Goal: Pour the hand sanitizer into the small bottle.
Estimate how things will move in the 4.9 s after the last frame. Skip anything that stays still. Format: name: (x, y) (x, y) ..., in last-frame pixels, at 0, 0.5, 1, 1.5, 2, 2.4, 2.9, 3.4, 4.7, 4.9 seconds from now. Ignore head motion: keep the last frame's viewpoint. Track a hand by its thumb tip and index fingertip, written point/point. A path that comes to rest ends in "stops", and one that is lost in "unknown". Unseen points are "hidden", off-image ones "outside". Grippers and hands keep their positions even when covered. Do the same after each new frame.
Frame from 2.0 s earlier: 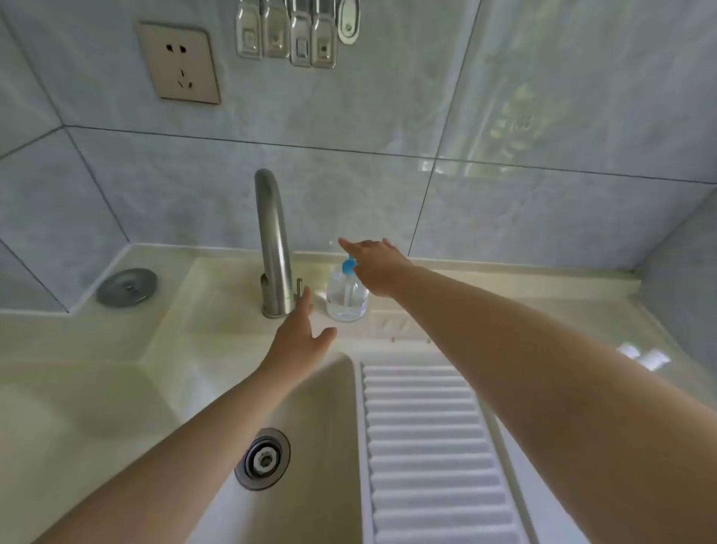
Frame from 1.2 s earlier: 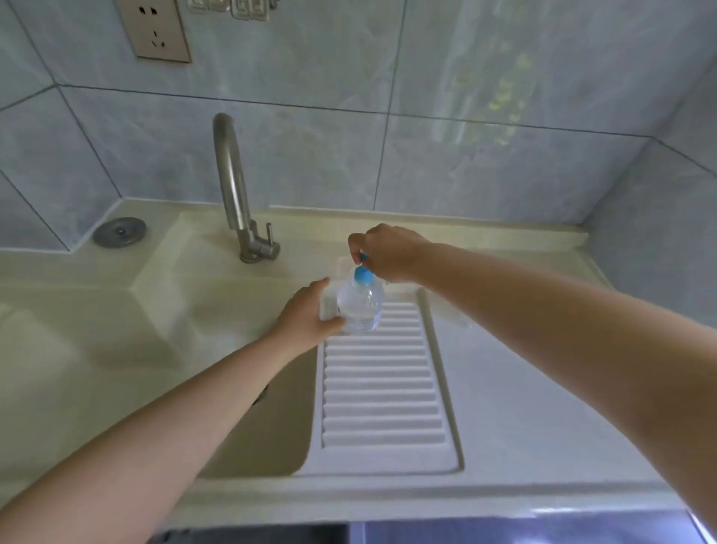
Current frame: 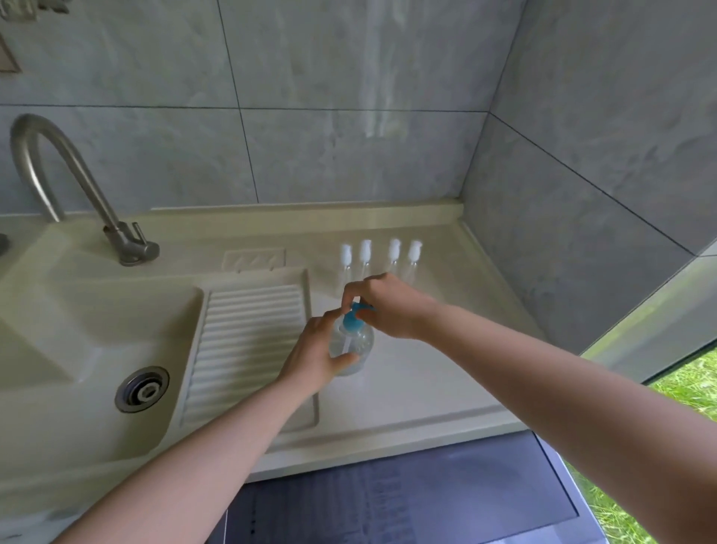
small clear bottle: (345, 279) (345, 279) (345, 279) (330, 264) (352, 287) (380, 342) (395, 352) (395, 355) (373, 377) (372, 381)
white pump cap with tube: (346, 255) (346, 255) (345, 253) (343, 235) (367, 242) (392, 289) (408, 297) (410, 299) (469, 370) (466, 376)
left hand: (356, 353)/(343, 309) (346, 331)/(336, 299) (312, 310)/(323, 295) (317, 283)/(304, 260) (365, 302)/(339, 284) (391, 347)/(365, 331) (406, 354)/(380, 336) (408, 357)/(380, 341) (386, 389)/(363, 373) (384, 395)/(362, 379)
right hand: (358, 308)/(345, 309) (362, 258)/(348, 258) (354, 257)/(336, 243) (344, 235)/(338, 222) (348, 240)/(366, 232) (390, 289)/(394, 242) (385, 302)/(414, 247) (395, 298)/(417, 257) (465, 369)/(473, 375) (473, 382)/(472, 385)

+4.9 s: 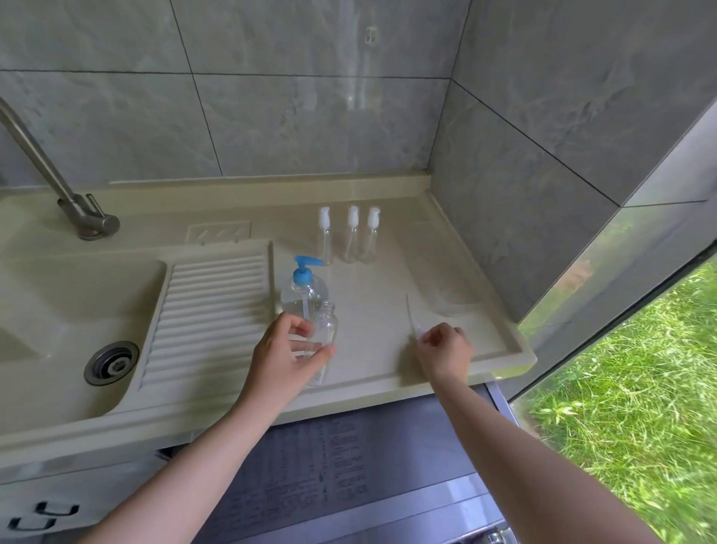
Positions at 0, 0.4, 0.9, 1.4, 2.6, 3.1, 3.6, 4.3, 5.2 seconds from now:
small clear bottle: (322, 338) (309, 339) (278, 327) (261, 317) (260, 279) (261, 274) stops
left hand: (332, 349)/(310, 335) (320, 343)/(301, 329) (290, 333)/(270, 322) (272, 328)/(251, 315) (267, 290)/(257, 268) (266, 294)/(264, 263) (263, 289)/(266, 259) stops
right hand: (427, 341)/(425, 344) (389, 297)/(385, 289) (301, 258)/(294, 248) (299, 256)/(301, 262) (300, 256)/(301, 263) stops

